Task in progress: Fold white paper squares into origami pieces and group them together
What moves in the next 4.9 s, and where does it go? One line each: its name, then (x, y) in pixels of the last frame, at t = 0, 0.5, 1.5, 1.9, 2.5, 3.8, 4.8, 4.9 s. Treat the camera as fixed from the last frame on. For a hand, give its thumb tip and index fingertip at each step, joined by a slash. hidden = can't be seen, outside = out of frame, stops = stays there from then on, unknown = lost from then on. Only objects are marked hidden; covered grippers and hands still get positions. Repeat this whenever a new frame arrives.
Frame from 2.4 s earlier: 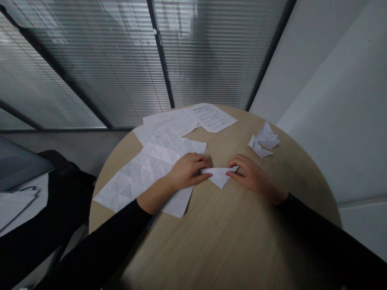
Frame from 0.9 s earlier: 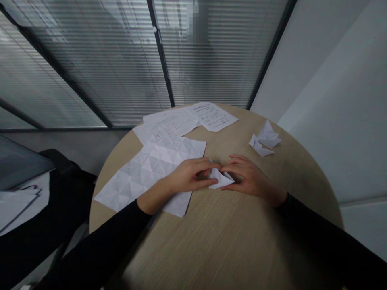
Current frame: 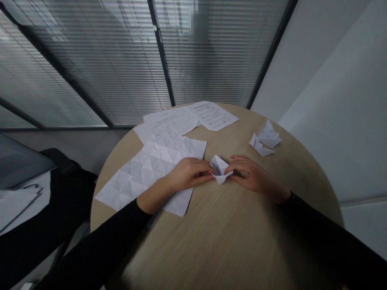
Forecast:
left hand: (215, 178)/(214, 177) (210, 173)/(210, 171) (210, 173)/(209, 173) (213, 175)/(212, 174) (212, 169)/(209, 168) (213, 177)/(210, 178) stops
right hand: (226, 176)/(224, 177) (231, 172)/(224, 174) (230, 172)/(225, 165) (227, 173)/(225, 176) (225, 170)/(223, 167) (224, 177)/(221, 180) (218, 210)/(209, 179) (220, 212)/(210, 182)

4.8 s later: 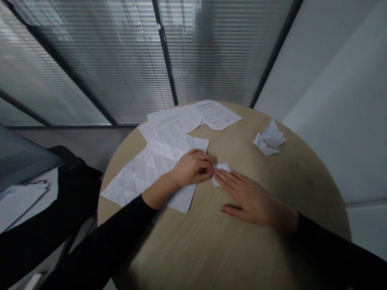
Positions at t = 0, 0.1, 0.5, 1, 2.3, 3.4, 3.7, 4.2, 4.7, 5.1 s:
left hand: (214, 174)/(210, 175) (215, 174)/(211, 176) (214, 175)/(210, 177) (218, 176)/(211, 176) (219, 179)/(219, 168) (219, 181)/(216, 168) (219, 181)/(216, 168) (219, 181)/(216, 167) (216, 170)/(213, 169) (214, 173)/(214, 174)
right hand: (221, 208)/(212, 177) (223, 210)/(213, 180) (233, 211)/(219, 185) (230, 178)/(231, 178) (220, 187)/(220, 171) (222, 184)/(220, 166) (222, 184)/(221, 166) (222, 182)/(223, 165) (225, 171)/(225, 171) (229, 172)/(223, 175)

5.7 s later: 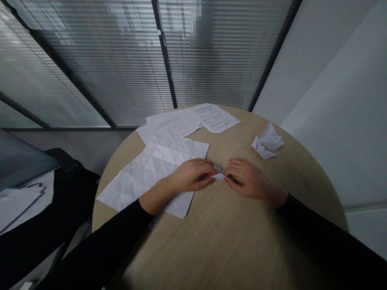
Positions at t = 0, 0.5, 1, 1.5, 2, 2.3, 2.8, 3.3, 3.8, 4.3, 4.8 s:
white origami paper boat: (218, 173) (217, 173) (216, 172) (216, 172) (217, 170) (217, 169) (217, 169) (212, 164) (213, 167) (215, 159) (215, 165)
left hand: (215, 180)/(214, 180) (213, 176)/(213, 171) (215, 179)/(213, 177) (214, 179)/(213, 178) (213, 177)/(213, 174) (212, 174)/(212, 171) (212, 172)/(210, 170) (209, 167)/(211, 162) (211, 167)/(208, 161) (204, 163)/(211, 159) (212, 168)/(211, 160)
right hand: (225, 179)/(225, 183) (224, 175)/(221, 173) (222, 181)/(209, 171) (225, 194)/(217, 170) (228, 186)/(219, 174) (223, 174)/(217, 170) (218, 173)/(215, 169) (217, 167)/(214, 166) (219, 163)/(219, 165) (225, 160)/(221, 161) (218, 163)/(221, 162)

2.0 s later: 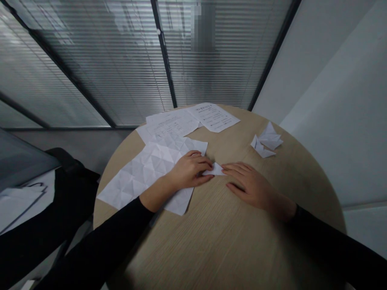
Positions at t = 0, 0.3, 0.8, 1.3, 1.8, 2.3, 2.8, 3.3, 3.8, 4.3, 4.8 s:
white origami paper boat: (216, 169) (216, 168) (216, 167) (211, 163) (213, 166) (214, 158) (215, 164) (215, 164) (212, 167) (214, 169) (216, 164)
left hand: (212, 176)/(213, 173) (211, 173)/(211, 170) (211, 171)/(210, 168) (209, 166)/(210, 161) (211, 166)/(208, 160) (204, 162)/(211, 157) (212, 166)/(211, 159) (213, 167)/(209, 167) (215, 171)/(206, 172) (214, 167)/(213, 166) (210, 161)/(210, 161)
right hand: (228, 184)/(218, 173) (222, 173)/(216, 169) (218, 171)/(214, 168) (217, 166)/(214, 164) (218, 162)/(218, 164) (224, 159)/(220, 160) (217, 162)/(220, 160) (214, 167)/(215, 163) (215, 166)/(214, 167) (214, 165)/(213, 169) (222, 157)/(221, 161)

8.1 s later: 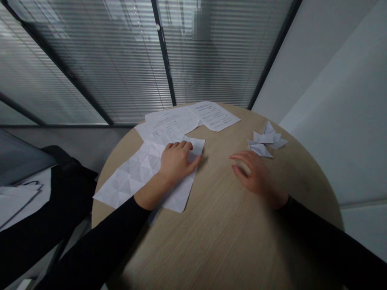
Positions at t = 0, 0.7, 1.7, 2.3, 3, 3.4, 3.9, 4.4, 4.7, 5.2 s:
creased white paper sheet: (174, 163) (177, 165) (197, 166) (221, 164) (220, 169) stops
left hand: (202, 157)/(193, 152) (194, 150)/(192, 150) (196, 151)/(193, 149) (205, 169)/(203, 165) (204, 165)/(204, 162) (204, 168)/(204, 164) stops
right hand: (235, 166)/(229, 160) (212, 171)/(207, 153) (222, 156)/(219, 154) (224, 171)/(221, 153) (225, 169)/(221, 158) (223, 169)/(219, 157) (224, 170)/(219, 158) (224, 170)/(219, 158) stops

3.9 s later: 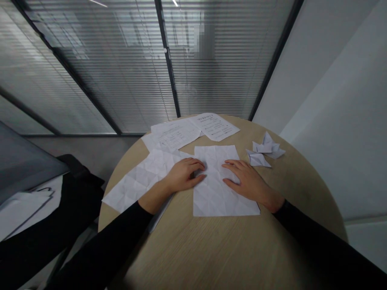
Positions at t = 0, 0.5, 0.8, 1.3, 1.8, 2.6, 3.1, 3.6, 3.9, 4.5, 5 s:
left hand: (206, 176)/(206, 173) (205, 177)/(206, 173) (205, 176)/(206, 173) (205, 177)/(205, 174) (205, 177)/(206, 174) (205, 176)/(206, 173) (205, 176)/(205, 173) (204, 176)/(205, 174) (204, 177)/(205, 173) (204, 180)/(205, 173) (204, 190)/(206, 174)

